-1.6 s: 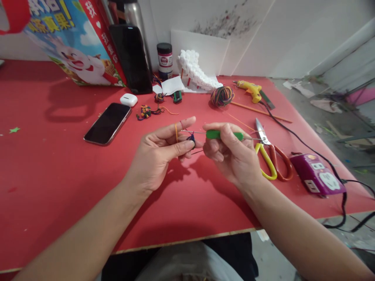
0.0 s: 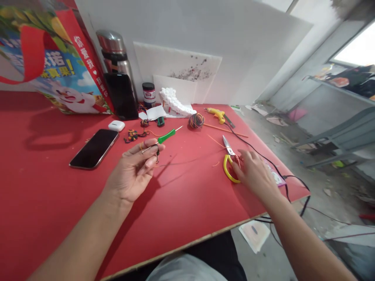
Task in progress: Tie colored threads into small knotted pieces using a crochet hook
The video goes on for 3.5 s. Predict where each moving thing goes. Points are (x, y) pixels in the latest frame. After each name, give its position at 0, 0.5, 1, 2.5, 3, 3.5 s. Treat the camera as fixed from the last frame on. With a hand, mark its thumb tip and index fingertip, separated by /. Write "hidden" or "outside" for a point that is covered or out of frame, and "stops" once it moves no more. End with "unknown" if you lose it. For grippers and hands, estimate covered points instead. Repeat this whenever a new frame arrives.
green-handled crochet hook: (166, 137) (150, 128) (85, 106) (137, 124) (135, 124) (115, 118)
small dark knotted thread piece: (157, 152) (139, 141) (74, 128) (124, 143) (122, 143) (102, 139)
scissors with yellow and red handles: (231, 160) (235, 174) (273, 193) (226, 154) stops
multicolored ball of thread: (196, 121) (196, 121) (196, 121) (187, 121) (187, 124) (188, 129)
left hand: (157, 149)/(154, 142) (141, 139)/(131, 134) (72, 119)/(61, 117) (121, 138)/(111, 133) (121, 134)/(109, 133) (102, 127)/(86, 127)
right hand: (234, 161)/(234, 154) (240, 180)/(233, 167) (269, 196)/(265, 187) (216, 81)/(222, 74) unknown

